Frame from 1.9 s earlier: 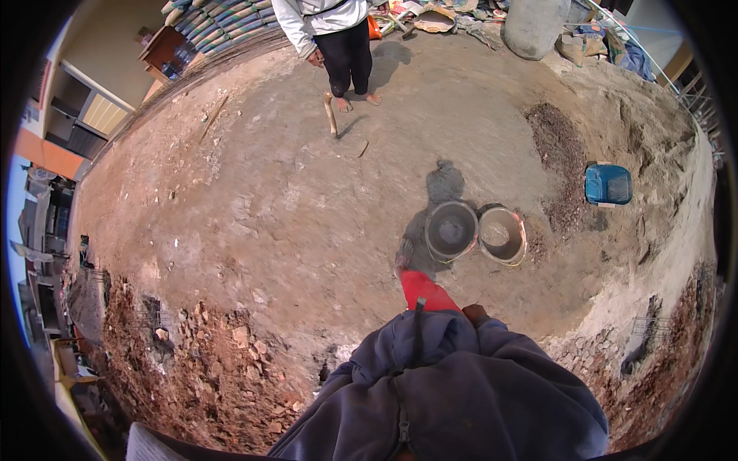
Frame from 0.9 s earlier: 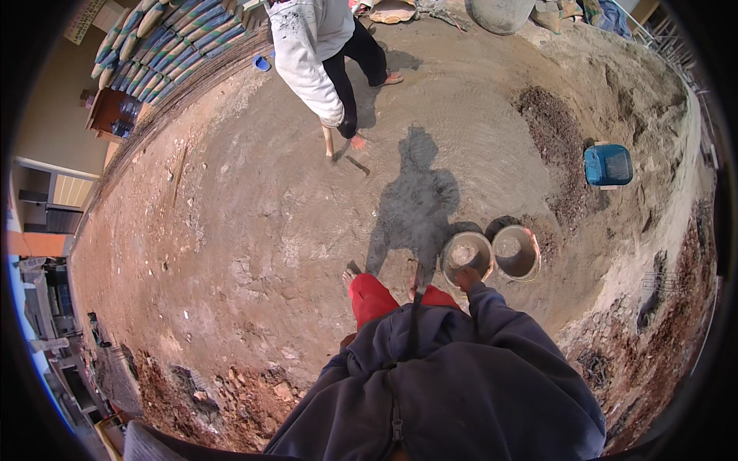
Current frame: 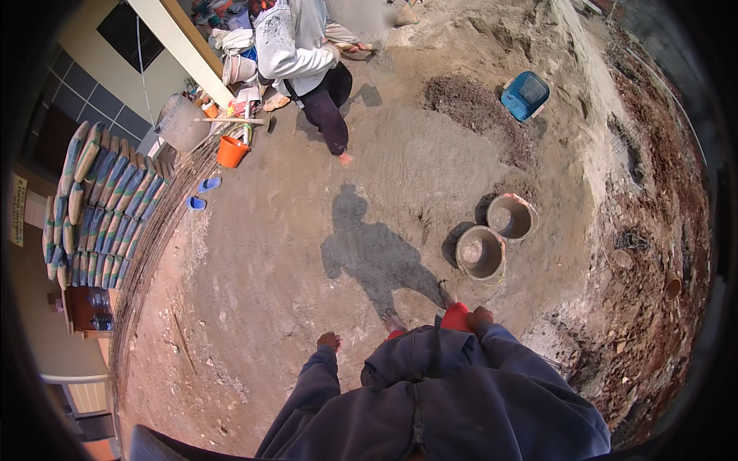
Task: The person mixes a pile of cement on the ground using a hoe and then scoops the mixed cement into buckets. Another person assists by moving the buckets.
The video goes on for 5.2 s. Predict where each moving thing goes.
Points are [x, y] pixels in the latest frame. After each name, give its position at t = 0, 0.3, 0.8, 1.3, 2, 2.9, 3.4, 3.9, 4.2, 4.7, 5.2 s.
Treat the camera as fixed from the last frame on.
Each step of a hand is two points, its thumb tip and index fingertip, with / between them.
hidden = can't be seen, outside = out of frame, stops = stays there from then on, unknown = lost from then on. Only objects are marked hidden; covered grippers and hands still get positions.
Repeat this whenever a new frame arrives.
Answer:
cement-stained gray bucket with thin handle: hidden hidden hidden hidden hidden [264, 338] [264, 338] [264, 338] [264, 338] [256, 334] [313, 304]
left hand: [337, 336]/[337, 336] [373, 334]/[369, 335] [357, 341]/[355, 344] [372, 338]/[369, 342] [377, 333]/[373, 334] [371, 380]/[365, 382] [292, 369]/[282, 366] [269, 379]/[258, 373] [255, 370]/[243, 361] [268, 356]/[265, 356] [332, 325]/[326, 322]
right hand: [466, 313]/[476, 312] [466, 321]/[478, 322] [471, 320]/[478, 320] [467, 321]/[473, 322] [481, 322]/[485, 324] [474, 317]/[476, 314] [437, 338]/[440, 332] [457, 375]/[460, 369] [454, 410]/[461, 407] [422, 425]/[428, 425] [335, 342]/[342, 331]

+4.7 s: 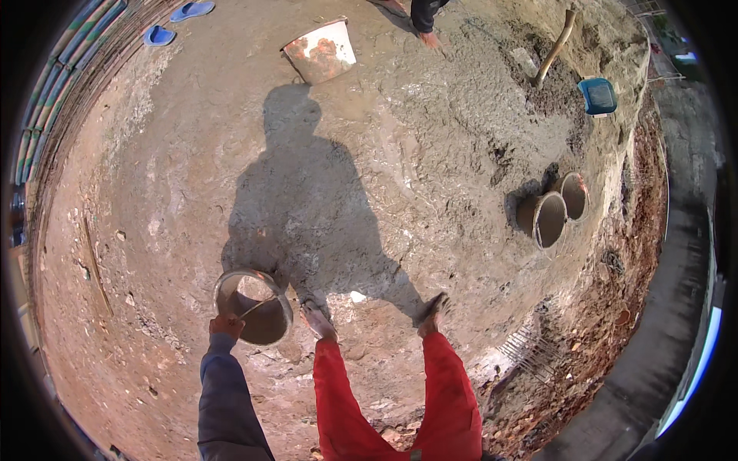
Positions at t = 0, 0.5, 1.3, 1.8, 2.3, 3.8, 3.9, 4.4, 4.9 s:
hoe with wooden handle: [555, 51] [555, 51] [555, 51] [555, 51] [519, 85] [542, 91] [539, 86] [520, 85] [518, 98]
cement-stained gray bucket with thin handle: [254, 307] [446, 257] [490, 228] [476, 249] stops
left hand: [242, 325]/[236, 324] [431, 292]/[408, 283] [423, 214]/[382, 223] [549, 29]/[564, 18] [501, 99]/[495, 88] [513, 63]/[510, 60] [517, 67]/[514, 65] [481, 38]/[480, 34] [499, 67]/[496, 66]
right hand: [482, 413]/[485, 412] [436, 324]/[441, 303] [514, 239]/[513, 242] [480, 247]/[485, 249] [501, 150]/[489, 150] [550, 83]/[546, 86] [551, 82]/[547, 86] [514, 69]/[513, 73] [517, 95]/[514, 95]

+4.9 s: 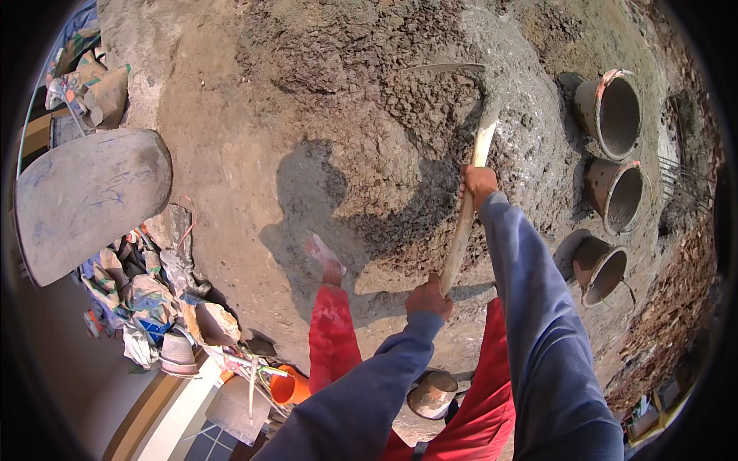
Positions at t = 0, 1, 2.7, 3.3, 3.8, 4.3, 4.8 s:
hoe with wooden handle: [474, 179] [416, 201] [534, 267] [455, 348] [475, 242] [465, 262] [541, 304]
left hand: [446, 297]/[436, 282] [435, 331]/[426, 322] [431, 366]/[429, 358] [340, 442]/[335, 430] [408, 369]/[403, 360] [440, 372]/[429, 360] [562, 423]/[565, 378]
right hand: [463, 169]/[463, 174] [403, 210]/[416, 208] [516, 261]/[517, 266] [425, 344]/[430, 349] [462, 240]/[468, 242] [454, 237]/[459, 243] [508, 265]/[509, 267]

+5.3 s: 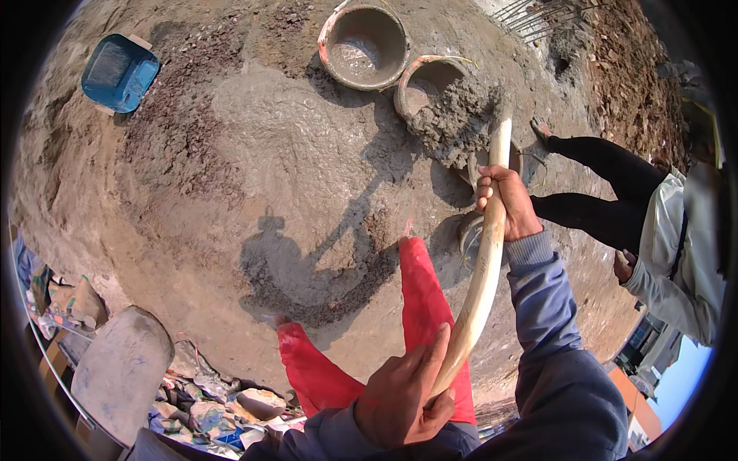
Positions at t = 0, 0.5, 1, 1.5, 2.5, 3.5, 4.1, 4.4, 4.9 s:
hoe with wooden handle: [495, 213] [431, 182] [356, 175] [320, 279] [435, 163] [314, 281] [411, 231] [438, 167] [320, 160]
left hand: [441, 387]/[439, 322] [366, 276]/[362, 268] [344, 280]/[338, 268] [332, 358]/[315, 337] [363, 244]/[356, 239] [339, 366]/[326, 359] [467, 447]/[459, 381] [388, 280]/[377, 271] [349, 264]/[339, 260]
right hand: [474, 169]/[477, 170] [386, 193]/[392, 196] [343, 167]/[350, 173] [315, 251]/[319, 253] [400, 171]/[405, 168] [305, 256]/[308, 257] [400, 185]/[404, 188] [418, 159]/[426, 161] [300, 156]/[310, 156]

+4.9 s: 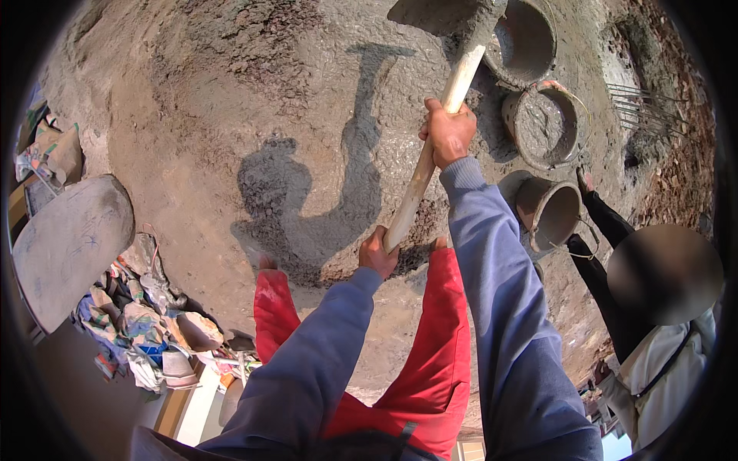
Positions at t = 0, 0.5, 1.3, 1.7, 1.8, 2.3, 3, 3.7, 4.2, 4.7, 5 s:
hoe with wooden handle: [444, 121] [365, 261] [600, 173] [532, 87] [506, 47] [412, 74] [388, 243] [563, 128] [526, 99] [379, 251] [379, 257]
left hand: [400, 244]/[392, 235] [364, 362]/[348, 351] [539, 390]/[529, 308] [435, 185]/[429, 174] [439, 161]/[434, 151] [410, 177]/[403, 170] [416, 327]/[402, 296] [497, 262]/[476, 239] [434, 215]/[428, 204] [392, 352]/[381, 345] [397, 357]/[380, 326]
right hand: [434, 103]/[442, 111] [357, 233]/[360, 236] [572, 105]/[573, 112] [505, 70]/[510, 76] [490, 29]/[496, 37] [402, 84]/[425, 80] [371, 224]/[376, 231] [533, 133]/[544, 139] [501, 68]/[515, 84] [373, 241]/[385, 240] [367, 239]/[371, 245]

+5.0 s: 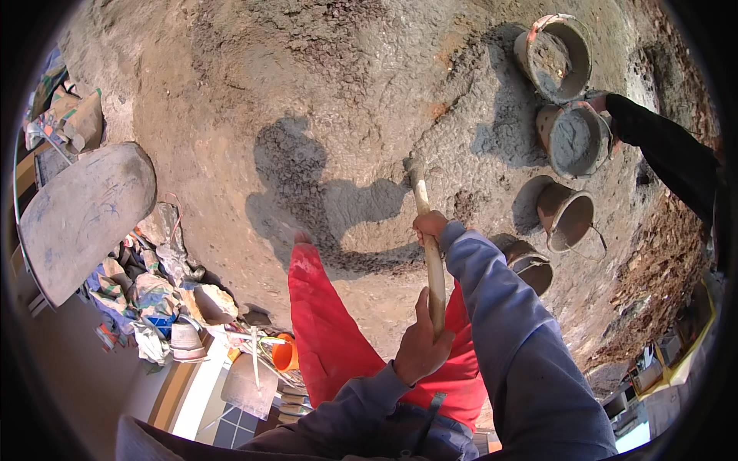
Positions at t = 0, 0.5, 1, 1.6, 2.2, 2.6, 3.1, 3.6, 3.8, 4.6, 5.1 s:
hoe with wooden handle: [430, 240] [636, 212] [597, 130] [429, 225] [561, 235] [596, 160] [514, 167] [403, 221] [408, 217] [356, 203] [379, 204]
left hand: [451, 329]/[435, 301] [635, 428]/[663, 344] [496, 202]/[495, 193] [428, 323]/[421, 316] [613, 403]/[619, 329] [520, 277]/[516, 249] [427, 278]/[424, 269] [384, 314]/[372, 302] [377, 311]/[369, 296] [292, 275]/[298, 264] [304, 281]/[304, 267]
right hand: [412, 222]/[415, 228] [587, 152]/[588, 158] [580, 124]/[583, 129] [420, 218]/[427, 221] [518, 194]/[524, 199] [583, 152]/[587, 154] [471, 205]/[475, 210] [397, 217]/[403, 221] [404, 216]/[408, 222] [361, 209]/[362, 211] [369, 201]/[373, 205]

